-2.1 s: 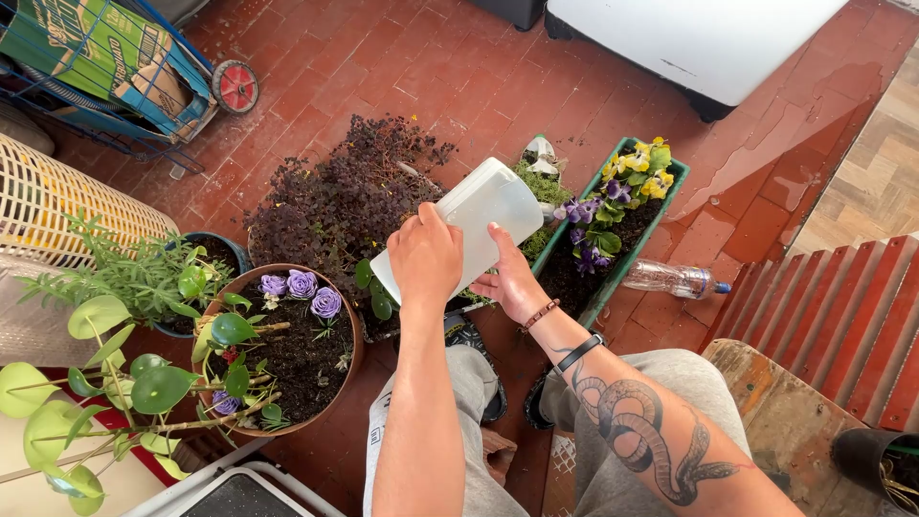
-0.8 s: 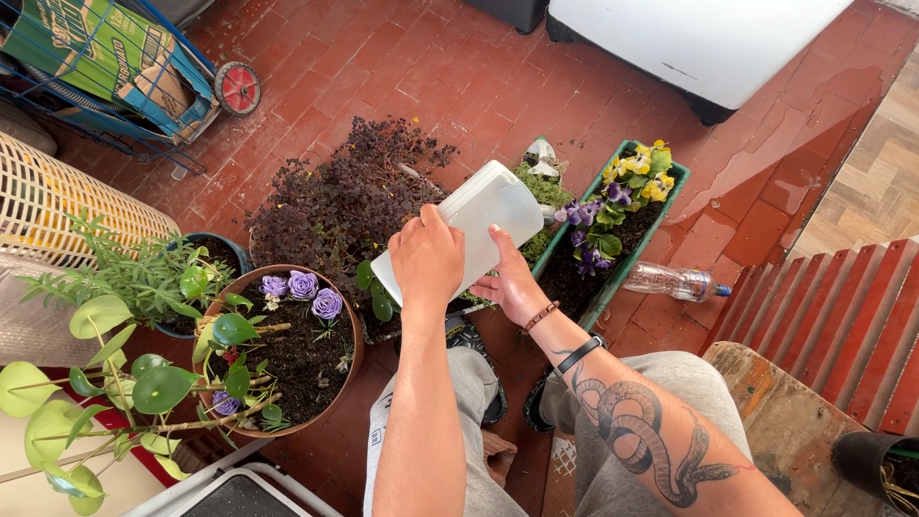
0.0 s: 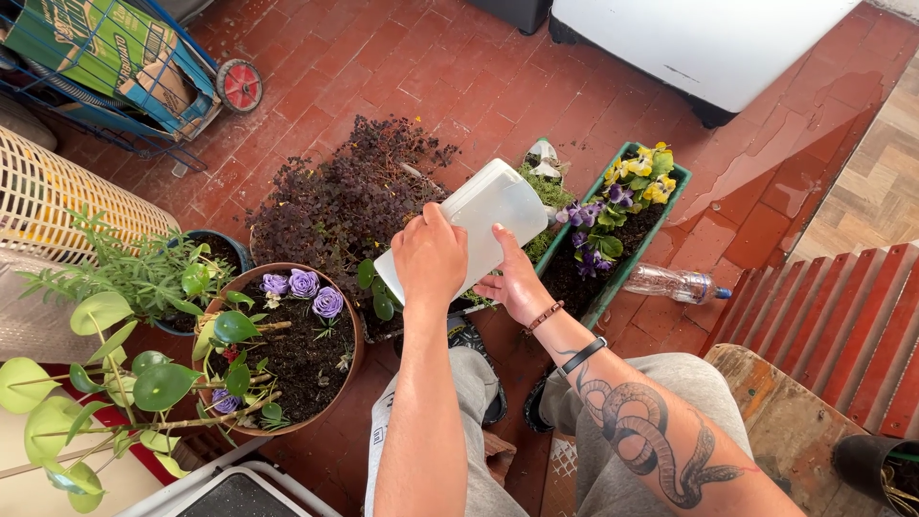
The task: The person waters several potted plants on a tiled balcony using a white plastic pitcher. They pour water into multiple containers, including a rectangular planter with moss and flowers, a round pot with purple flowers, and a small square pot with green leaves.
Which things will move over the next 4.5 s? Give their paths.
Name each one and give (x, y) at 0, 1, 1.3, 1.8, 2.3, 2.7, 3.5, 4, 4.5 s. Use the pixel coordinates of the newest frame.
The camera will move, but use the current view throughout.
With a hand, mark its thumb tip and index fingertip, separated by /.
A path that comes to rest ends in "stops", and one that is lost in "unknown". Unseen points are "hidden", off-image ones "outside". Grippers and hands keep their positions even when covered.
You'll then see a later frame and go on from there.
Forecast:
white plastic pitcher: (470, 230) (486, 224) (502, 209) (519, 195) (520, 193) (512, 195) (488, 201) (477, 204) (426, 189)
left hand: (451, 228)/(440, 223) (454, 228)/(450, 220) (457, 226)/(460, 219) (486, 238)/(491, 233) (485, 236)/(489, 231) (477, 237)/(481, 233) (451, 221)/(446, 197) (440, 230)/(448, 226) (412, 231)/(417, 222)
right hand: (497, 222)/(498, 244) (484, 217)/(540, 223) (468, 214)/(548, 183) (487, 215)/(557, 156) (487, 217)/(558, 155) (486, 222)/(553, 162) (470, 230)/(535, 182) (461, 238)/(508, 188) (488, 277)/(493, 256)

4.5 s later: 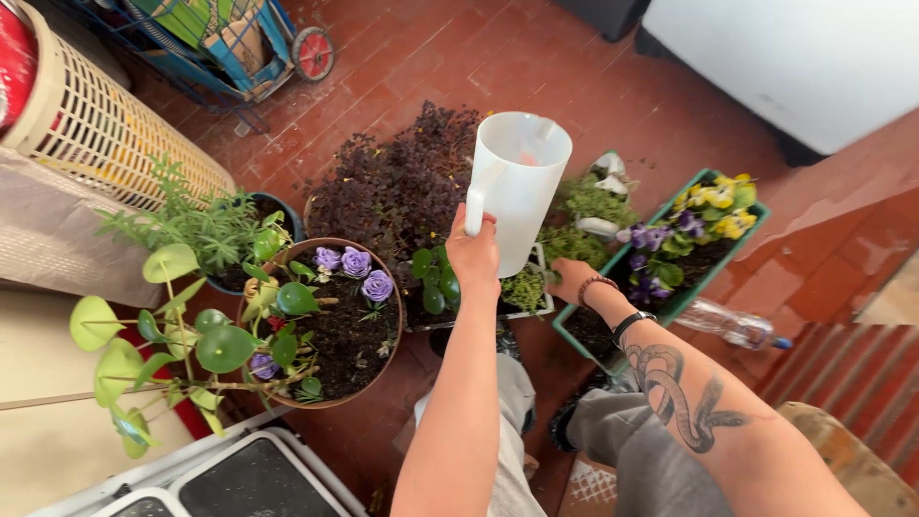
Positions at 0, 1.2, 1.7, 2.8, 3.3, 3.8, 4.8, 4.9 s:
small black pot with fine green foliage: (523, 287) (527, 282) (521, 284) (521, 284) (525, 287) (526, 284) (532, 255) (532, 256)
left hand: (491, 230)/(499, 222) (479, 229)/(484, 224) stops
right hand: (546, 288)/(553, 266) (553, 282)/(553, 279) (552, 265)/(545, 271) (544, 273)/(552, 280) (551, 291)/(559, 285) (555, 282)/(552, 274) (562, 250)/(559, 251) (561, 252)/(557, 252)

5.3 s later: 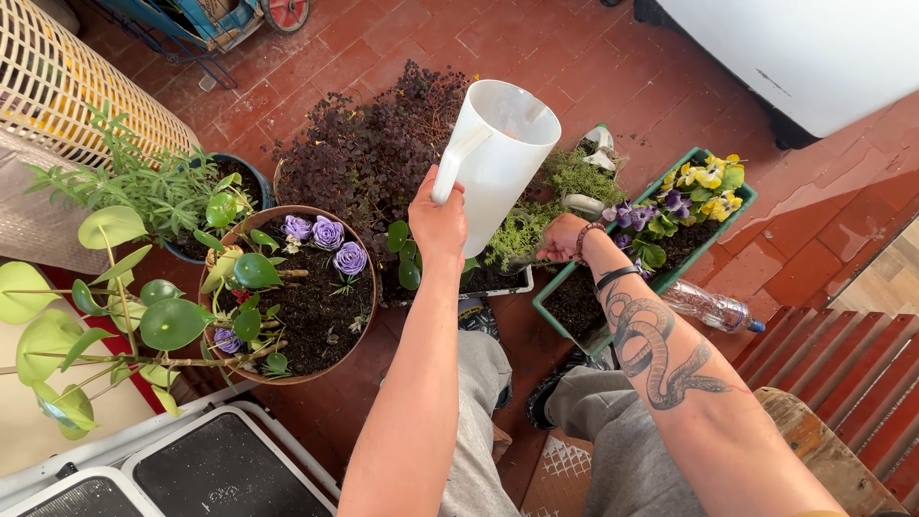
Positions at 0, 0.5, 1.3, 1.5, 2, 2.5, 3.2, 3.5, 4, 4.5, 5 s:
white plastic pitcher: (497, 162) (495, 162) (495, 162) (493, 163) (480, 170) (476, 169) (474, 170) (470, 168) (463, 166) (463, 168) (466, 173)
small black pot with fine green foliage: (517, 240) (510, 252) (509, 253) (506, 257) (494, 260) stops
left hand: (458, 201)/(464, 194) (456, 201)/(462, 195) (455, 200)/(461, 193) (455, 201)/(461, 194) (439, 206)/(445, 199) (435, 206)/(441, 199) (430, 209)/(436, 201) (426, 209)/(432, 200) stops
right hand: (547, 242)/(543, 241) (546, 251)/(541, 253) (542, 253)/(534, 254) (539, 254)/(532, 249) (533, 256)/(527, 243) (528, 255)/(519, 244) (523, 268)/(516, 244) (527, 267)/(523, 243) (526, 267)/(523, 246) (527, 273)/(524, 246) (526, 259)/(535, 234)

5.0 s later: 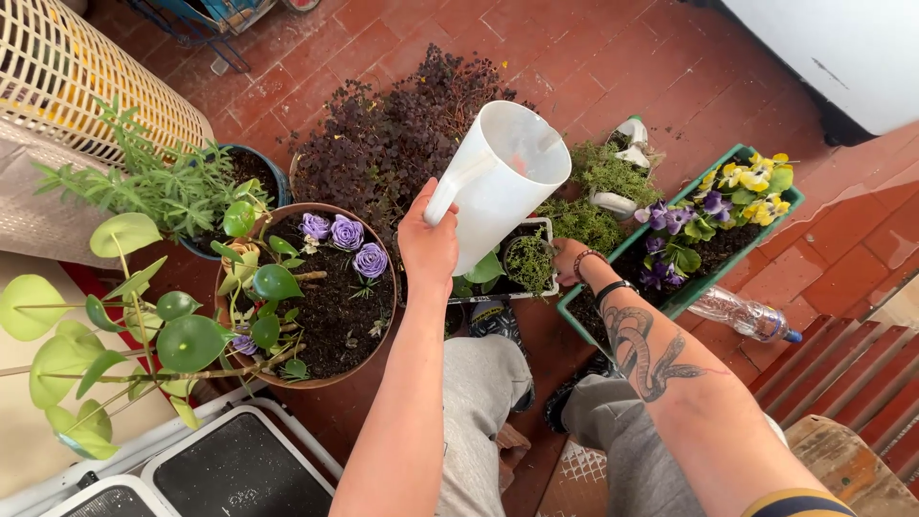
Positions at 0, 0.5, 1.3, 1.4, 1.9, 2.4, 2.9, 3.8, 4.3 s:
white plastic pitcher: (503, 181) (488, 199) (517, 233) (533, 243) (606, 317) (616, 374) (583, 325) (504, 352) (495, 341)
left hand: (452, 222)/(459, 210) (431, 228)/(438, 223) (434, 251)/(441, 247) (453, 263)/(456, 244) (513, 321)/(507, 312) (517, 392)/(536, 362) (534, 356)/(520, 325) (433, 308)/(449, 318) (450, 324)/(453, 305)
right hand: (553, 263)/(562, 236) (547, 240)/(571, 198) (673, 335)/(662, 313) (666, 348)/(661, 317) (655, 395)/(681, 308) (672, 439)/(679, 326) (646, 359)/(638, 292) (586, 378)/(565, 307) (577, 368)/(550, 310)

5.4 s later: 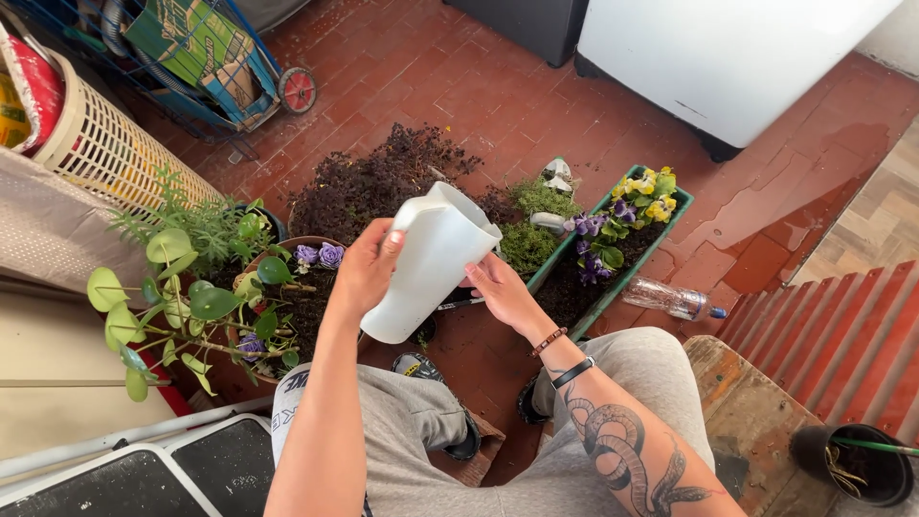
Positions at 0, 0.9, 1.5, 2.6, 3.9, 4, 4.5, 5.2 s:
white plastic pitcher: (429, 261) (444, 234) (415, 222) (408, 216) stops
left hand: (397, 232)/(407, 230) (433, 185)/(434, 158) (402, 176)/(399, 152) (406, 169)/(406, 150) (420, 172)/(419, 155) (421, 172)/(420, 154) stops
right hand: (464, 262)/(464, 244) (475, 239)/(479, 226) (485, 207)/(489, 201) (483, 213)/(481, 212) (488, 214)/(485, 221) stops

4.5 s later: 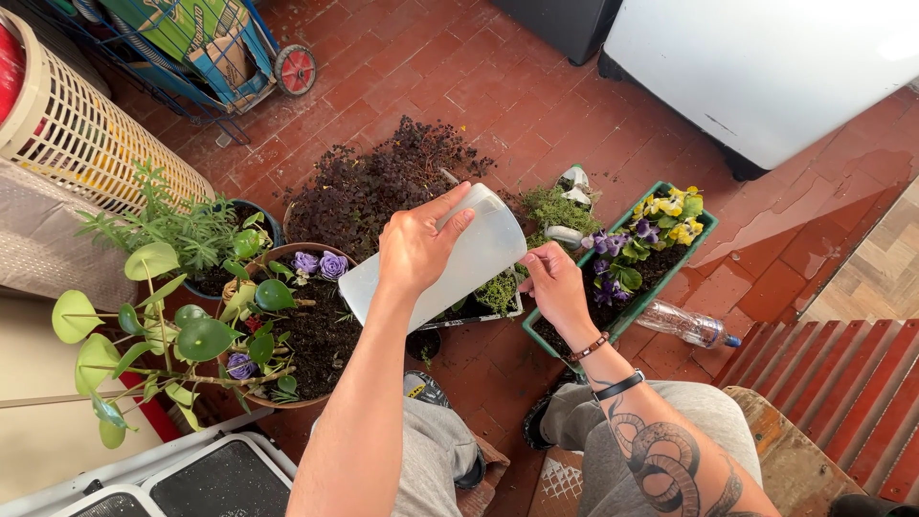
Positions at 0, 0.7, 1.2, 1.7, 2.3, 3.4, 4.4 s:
left hand: (468, 213)/(466, 190) (470, 213)/(470, 191) (475, 212)/(475, 190) (479, 210)/(479, 189) (484, 209)/(484, 188) (496, 206)/(498, 187) (514, 208)/(513, 187)

